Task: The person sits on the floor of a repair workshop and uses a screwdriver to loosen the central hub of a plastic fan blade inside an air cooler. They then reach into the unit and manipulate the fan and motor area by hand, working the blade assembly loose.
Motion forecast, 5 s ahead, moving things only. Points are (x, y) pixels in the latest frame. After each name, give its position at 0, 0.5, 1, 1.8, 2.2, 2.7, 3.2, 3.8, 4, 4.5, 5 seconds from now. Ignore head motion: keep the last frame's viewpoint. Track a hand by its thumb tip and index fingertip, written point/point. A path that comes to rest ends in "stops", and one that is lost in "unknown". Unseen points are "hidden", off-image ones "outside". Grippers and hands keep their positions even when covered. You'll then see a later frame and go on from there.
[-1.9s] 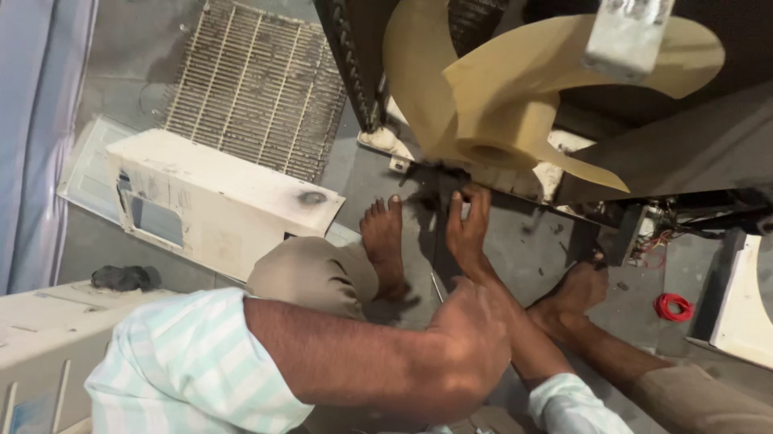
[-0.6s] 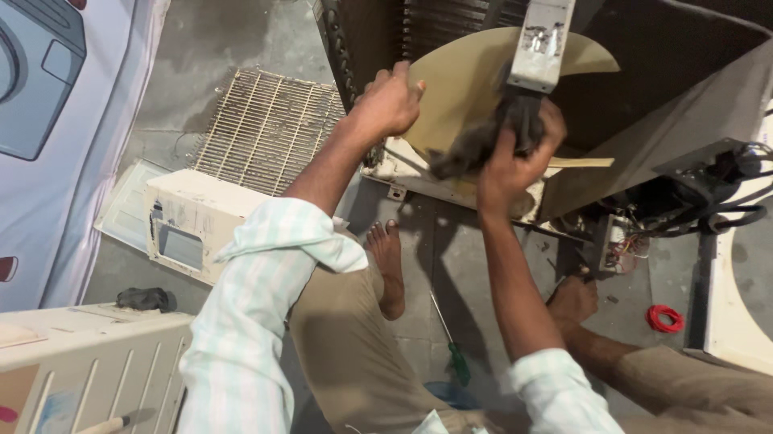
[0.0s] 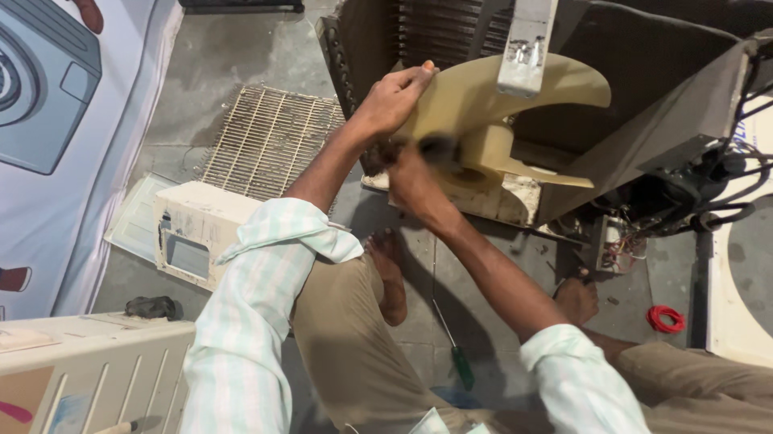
yellowish plastic fan blade: (473, 124) (469, 127) (470, 116) (469, 123) (464, 120) (489, 123) (473, 127) (473, 122) (503, 125) (472, 136) (475, 128)
dark grey cleaning rag: (429, 153) (532, 181) (511, 133) (538, 106) (549, 126) (445, 90) (610, 96) (495, 137) (490, 149) (401, 235) (585, 110)
left hand: (430, 70)/(431, 80) (440, 91)/(437, 56) (417, 81)/(429, 58) (421, 84)/(444, 56) (420, 73)/(418, 67) (419, 91)/(431, 72) (444, 96)/(450, 89) (464, 98)/(469, 86) (496, 111)/(497, 104) (515, 146)/(522, 125) (438, 90)/(434, 92)
right hand: (391, 166)/(387, 158) (574, 194)/(576, 177) (505, 125)/(544, 112) (568, 84)/(553, 76) (544, 148)/(553, 132) (414, 137)/(434, 103) (567, 98)/(588, 86) (509, 128)/(536, 114) (479, 144)/(507, 133) (407, 208)/(414, 194) (550, 103)/(608, 98)

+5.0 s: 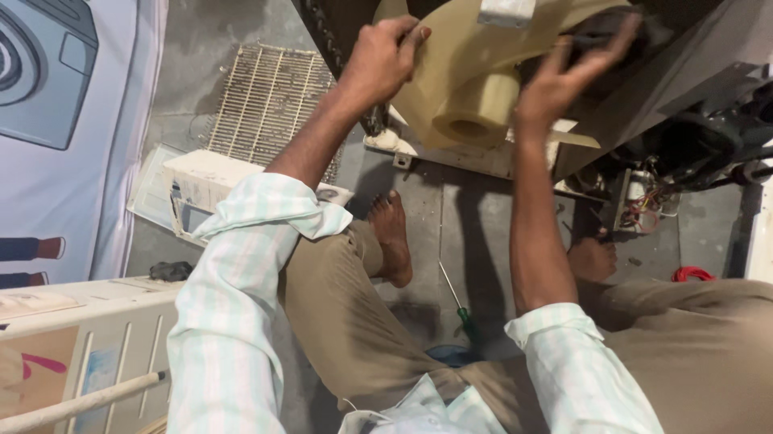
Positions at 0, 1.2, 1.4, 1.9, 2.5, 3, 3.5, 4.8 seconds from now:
yellowish plastic fan blade: (477, 75) (502, 68) (512, 61) (475, 87) (488, 77) (486, 85) (458, 70) (465, 45)
dark grey cleaning rag: (600, 42) (418, 118) (447, 81) (485, 61) (530, 75) (410, 159) (457, 123) (430, 103)
left hand: (422, 32)/(421, 34) (472, 32)/(474, 13) (450, 23)/(457, 7) (456, 28)/(464, 14) (465, 30)/(479, 14) (464, 63)/(463, 39) (407, 48)/outside (410, 16)/(416, 6)
right hand: (558, 38)/(629, 24) (423, 122)/(437, 85) (434, 105)/(481, 51) (477, 46)/outside (532, 67)/(532, 59) (401, 161)/(422, 134) (450, 122)/(494, 94) (466, 102)/(456, 79)

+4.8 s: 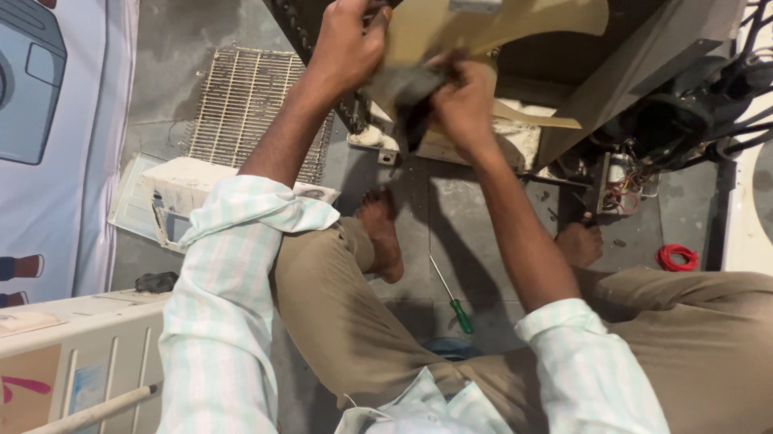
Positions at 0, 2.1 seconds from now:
yellowish plastic fan blade: (441, 36) (435, 56)
left hand: (384, 9)/outside (512, 82)/(519, 65)

